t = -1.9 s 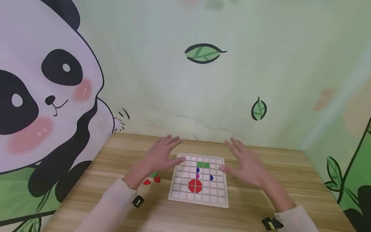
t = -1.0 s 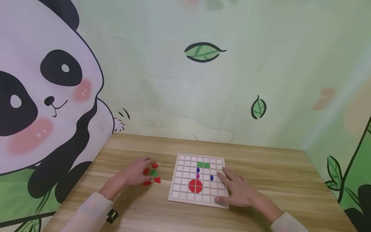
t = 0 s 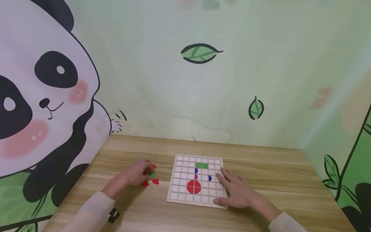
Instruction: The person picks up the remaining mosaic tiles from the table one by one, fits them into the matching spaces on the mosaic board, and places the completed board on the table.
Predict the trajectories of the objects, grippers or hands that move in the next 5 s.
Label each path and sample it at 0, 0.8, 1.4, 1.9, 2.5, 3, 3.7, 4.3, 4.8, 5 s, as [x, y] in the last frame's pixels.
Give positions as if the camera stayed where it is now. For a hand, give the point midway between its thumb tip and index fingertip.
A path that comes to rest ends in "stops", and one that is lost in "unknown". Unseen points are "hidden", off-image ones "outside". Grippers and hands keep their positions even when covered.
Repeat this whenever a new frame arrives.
green square tile: [152, 175] [174, 166] [200, 161] [209, 162] [212, 167] stops
left hand: [153, 171] [173, 160] [197, 155] [206, 157] [208, 160] [208, 160] [181, 154] [144, 161] [143, 165] [143, 165]

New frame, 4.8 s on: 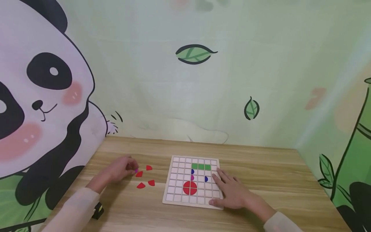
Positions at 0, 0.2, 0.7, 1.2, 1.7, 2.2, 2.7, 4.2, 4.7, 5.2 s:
magenta semicircle tile: [136, 171] [136, 169] [144, 167] [152, 165] [160, 162] [181, 158] hidden [205, 165] [205, 172] [206, 173]
left hand: [139, 167] [139, 167] [138, 167] [137, 167] [161, 158] [182, 157] [190, 157] [202, 160] [203, 165] [204, 166]

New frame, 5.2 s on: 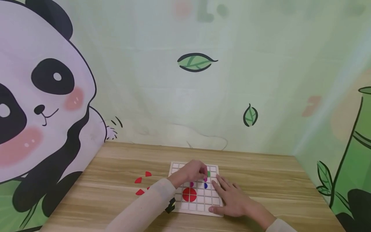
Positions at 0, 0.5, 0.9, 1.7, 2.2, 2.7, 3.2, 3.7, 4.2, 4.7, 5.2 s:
red quarter-circle tile: [148, 174] [148, 174] [148, 174] [148, 174] [148, 174] [147, 173] [172, 174] [193, 180] [201, 187] [201, 192] [201, 193]
left hand: [203, 172] [203, 173] [190, 166] [151, 167] [149, 170] [150, 169] [172, 168] [191, 174] [199, 181] [201, 184] [200, 185]

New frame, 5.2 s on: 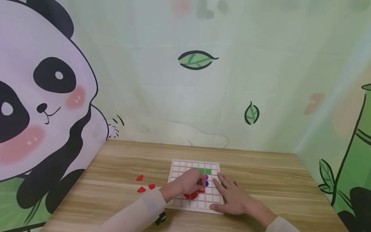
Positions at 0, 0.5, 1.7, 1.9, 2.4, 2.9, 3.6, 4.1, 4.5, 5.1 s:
red quarter-circle tile: [140, 179] [140, 179] [141, 177] [141, 177] [141, 178] [145, 174] [178, 172] [198, 176] [208, 184] [209, 190]
left hand: [201, 183] [196, 176] [143, 173] [143, 172] [143, 173] [147, 171] [176, 168] [194, 172] [203, 177] [205, 181]

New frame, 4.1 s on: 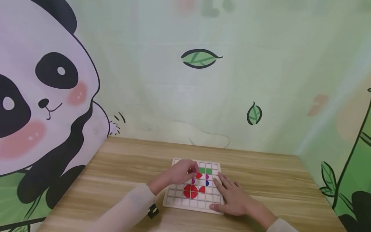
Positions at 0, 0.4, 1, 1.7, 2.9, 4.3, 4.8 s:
red quarter-circle tile: [199, 175] [208, 184] [209, 190] stops
left hand: [195, 171] [204, 176] [205, 180] [205, 183] [177, 167] [153, 181] [154, 181]

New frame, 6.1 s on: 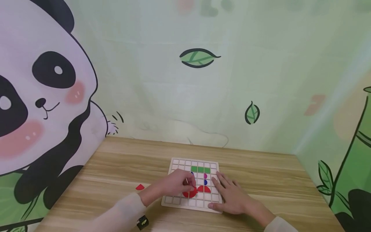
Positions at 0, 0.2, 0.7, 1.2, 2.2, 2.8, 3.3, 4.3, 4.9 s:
red quarter-circle tile: [193, 190] [199, 193] stops
red quarter-circle tile: [140, 188] [140, 188] [140, 188] [140, 188] [140, 188] [140, 188] [140, 188] [142, 186] [158, 189]
left hand: [192, 183] [196, 185] [199, 186] [199, 184] [195, 184] [166, 173] [146, 179] [144, 181] [159, 181]

